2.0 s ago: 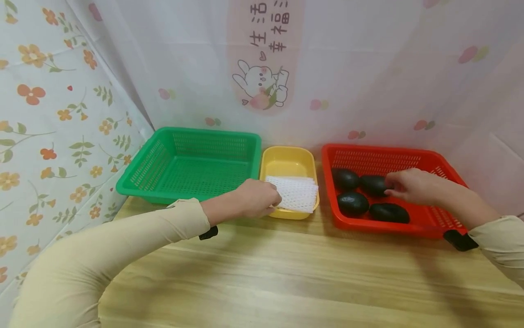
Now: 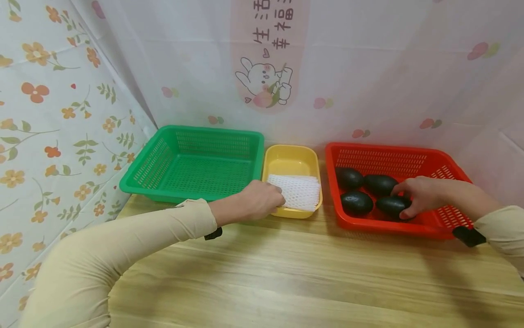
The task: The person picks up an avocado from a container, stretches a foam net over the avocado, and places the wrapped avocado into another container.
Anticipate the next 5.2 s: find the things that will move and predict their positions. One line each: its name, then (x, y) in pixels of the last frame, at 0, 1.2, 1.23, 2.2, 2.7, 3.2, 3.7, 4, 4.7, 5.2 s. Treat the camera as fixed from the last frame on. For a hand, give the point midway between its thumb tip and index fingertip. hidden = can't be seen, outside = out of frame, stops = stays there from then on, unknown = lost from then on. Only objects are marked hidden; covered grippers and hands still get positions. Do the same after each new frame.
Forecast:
dark green avocado: (394, 207) (365, 189) (362, 190) (312, 246) (307, 252) stops
left hand: (276, 212) (276, 211) (276, 211) (277, 210) (277, 211) (285, 205) (294, 191) (294, 195) (290, 187) (283, 184)
right hand: (401, 208) (366, 194) (364, 196) (320, 247) (314, 256) stops

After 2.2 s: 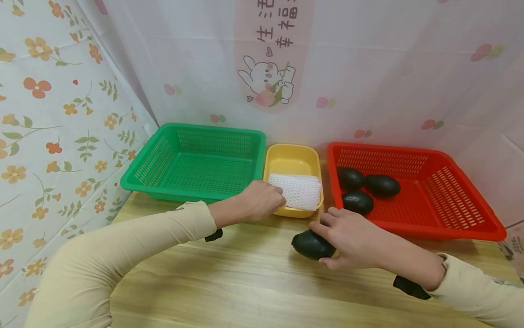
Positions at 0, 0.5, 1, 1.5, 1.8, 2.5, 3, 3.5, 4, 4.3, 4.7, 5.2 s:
white foam net sleeve: (296, 191) (296, 191) (296, 191) (296, 191) (302, 193) (300, 190) (298, 187) (291, 194) (278, 226) (269, 233) (268, 236) (270, 241)
left hand: (278, 209) (278, 210) (286, 205) (296, 190) (295, 194) (291, 186) (285, 183) (276, 197) (264, 218) (259, 225) (259, 229) (277, 230)

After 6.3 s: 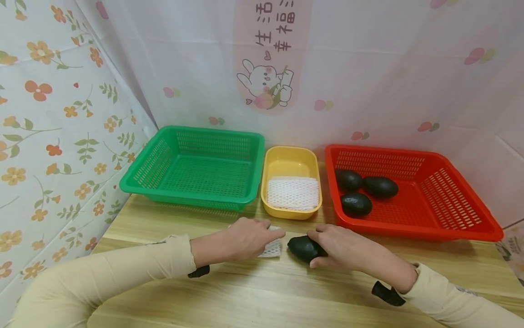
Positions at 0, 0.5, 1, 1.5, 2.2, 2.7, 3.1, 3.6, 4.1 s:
dark green avocado: (307, 249) (307, 248) (308, 249) (306, 246) (298, 245) (295, 244) stops
white foam net sleeve: (269, 245) (274, 241) (275, 243) (274, 245) (275, 248) (276, 248) stops
left hand: (276, 240) (276, 235) (275, 237) (276, 240) (279, 241) (283, 241) stops
right hand: (313, 254) (313, 253) (313, 253) (309, 250) (300, 250) (298, 247) (295, 247) (299, 246) (300, 245)

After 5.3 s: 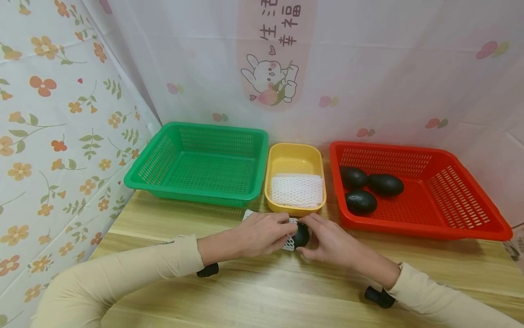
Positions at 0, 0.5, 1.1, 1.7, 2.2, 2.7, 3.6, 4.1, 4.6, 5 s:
dark green avocado: (296, 234) (295, 234) (294, 231) (295, 231) (291, 233) (291, 235) (291, 235) (285, 234) (278, 225) (276, 225)
white foam net sleeve: (285, 240) (286, 239) (286, 237) (287, 238) (288, 240) (289, 241) (291, 239) (286, 234) (281, 226) (280, 225)
left hand: (291, 239) (292, 239) (290, 240) (293, 241) (295, 242) (297, 244) (300, 242) (297, 236) (292, 232) (285, 227)

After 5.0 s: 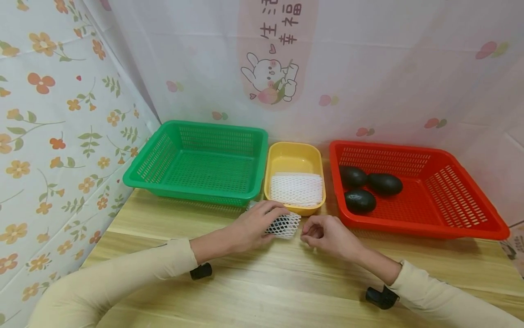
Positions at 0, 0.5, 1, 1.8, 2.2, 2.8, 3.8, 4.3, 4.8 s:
dark green avocado: (276, 224) (273, 223) (271, 223) (271, 224) (272, 226) (273, 226) (273, 233) (268, 225) (256, 205)
white foam net sleeve: (280, 224) (277, 223) (275, 223) (274, 225) (275, 226) (276, 227) (277, 235) (274, 227) (261, 208)
left hand: (285, 226) (278, 223) (278, 225) (277, 225) (277, 225) (279, 227) (275, 234) (271, 226) (261, 206)
right hand: (307, 240) (307, 241) (306, 243) (306, 244) (307, 244) (305, 246) (315, 244) (324, 234) (337, 218)

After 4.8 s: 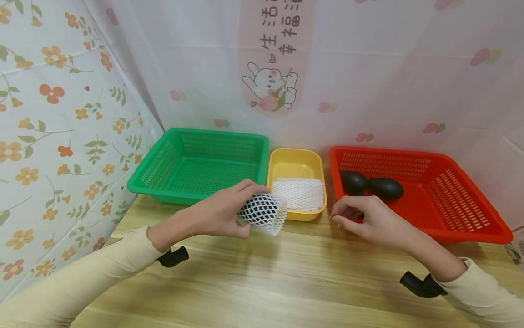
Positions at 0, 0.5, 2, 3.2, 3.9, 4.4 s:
dark green avocado: (258, 210) (251, 199) (228, 173) (239, 185) (236, 189) (235, 191)
white foam net sleeve: (263, 212) (256, 201) (232, 175) (241, 186) (239, 189) (236, 191)
left hand: (262, 211) (256, 202) (230, 175) (241, 186) (241, 189) (247, 180)
right hand: (338, 222) (353, 207) (381, 196) (379, 200) stops

